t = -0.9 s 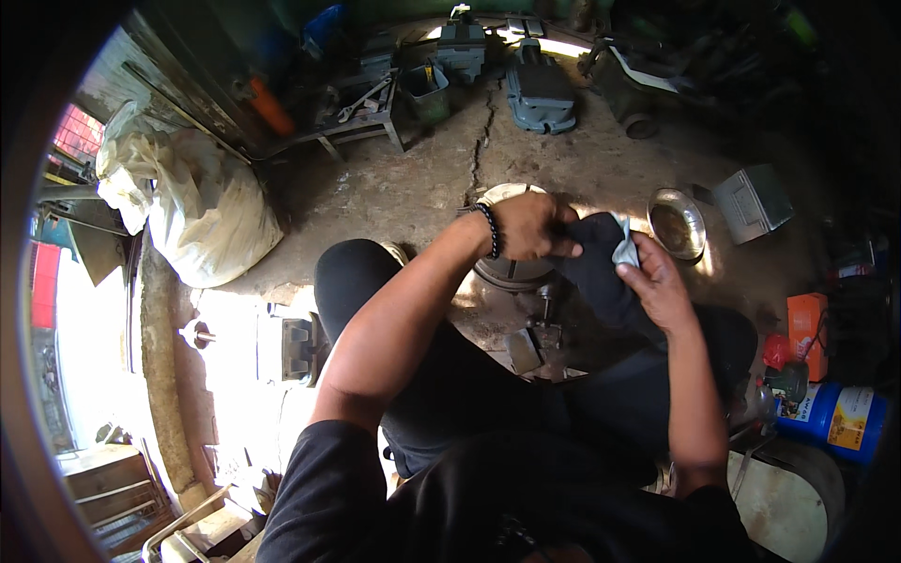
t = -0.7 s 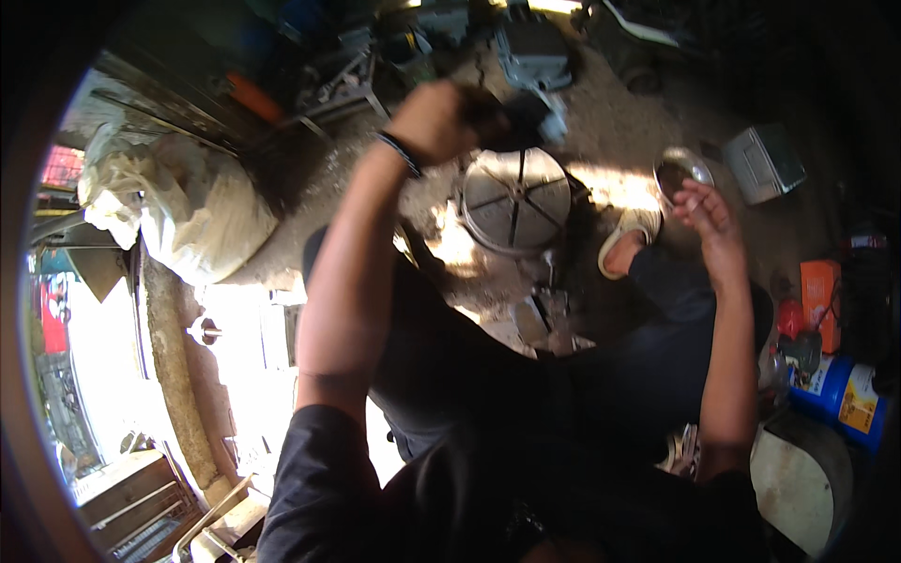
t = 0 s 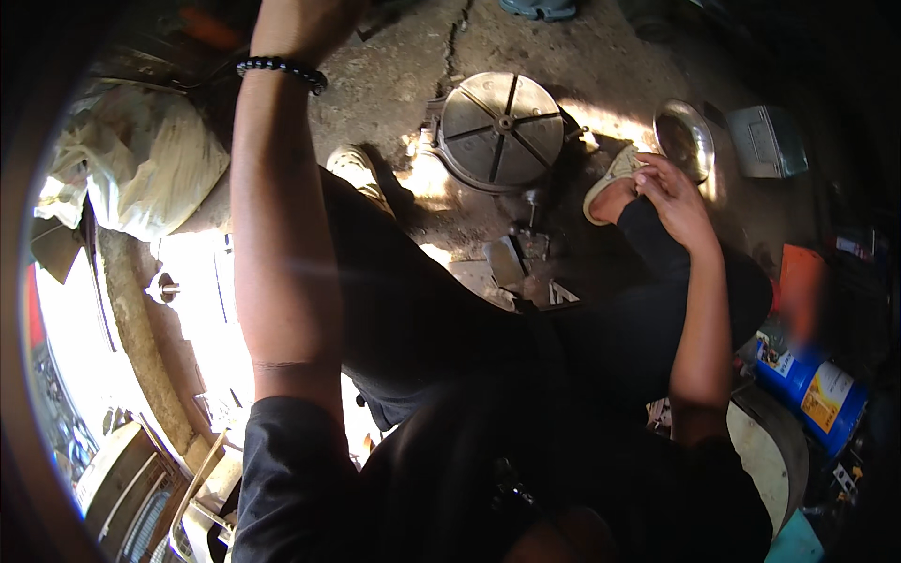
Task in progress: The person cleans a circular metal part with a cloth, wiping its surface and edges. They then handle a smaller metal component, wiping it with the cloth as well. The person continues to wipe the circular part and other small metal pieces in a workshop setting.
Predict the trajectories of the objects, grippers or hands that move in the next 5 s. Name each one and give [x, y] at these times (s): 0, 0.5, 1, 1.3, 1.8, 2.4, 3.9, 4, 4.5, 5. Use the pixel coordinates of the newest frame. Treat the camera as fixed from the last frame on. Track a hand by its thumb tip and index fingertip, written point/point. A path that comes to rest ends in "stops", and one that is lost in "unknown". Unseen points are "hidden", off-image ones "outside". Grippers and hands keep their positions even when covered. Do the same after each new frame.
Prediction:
dark cleaning cloth: hidden hidden hidden hidden outside [521, 43] outside hidden hidden hidden
left hand: outside outside outside outside outside [508, 39]/[512, 29] [386, 9]/[379, 3] outside [554, 162]/[546, 160] [521, 76]/[517, 74]
right hand: [638, 178]/[636, 159] [617, 195]/[619, 173] [622, 197]/[625, 175] [635, 204]/[637, 184] [625, 205]/[620, 199] [654, 197]/[651, 187] [622, 156]/[620, 128] [635, 157]/[635, 144] [623, 142]/[630, 136] [747, 202]/[744, 193]

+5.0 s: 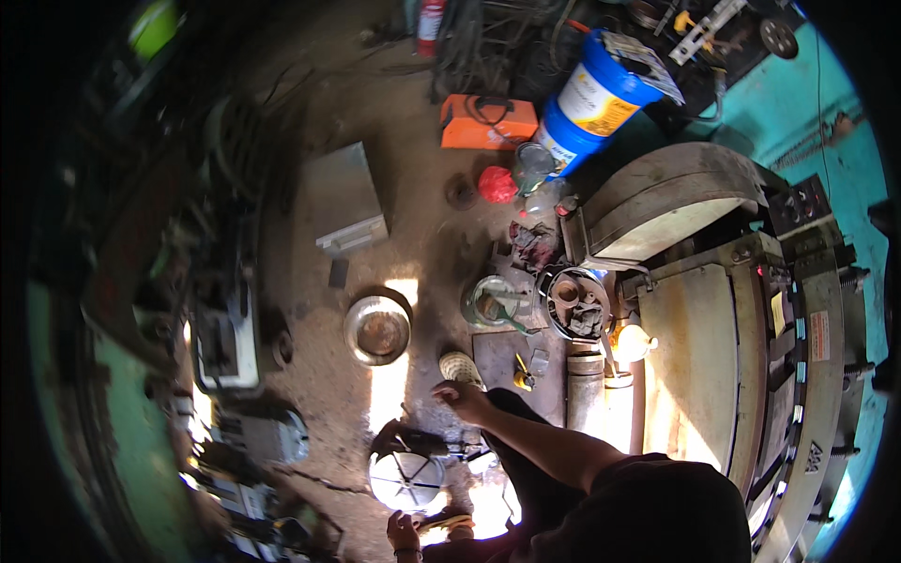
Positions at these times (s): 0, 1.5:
left hand: [405, 516]/[398, 509] [461, 115]/[454, 118]
right hand: [440, 396]/[434, 392] [639, 171]/[644, 177]

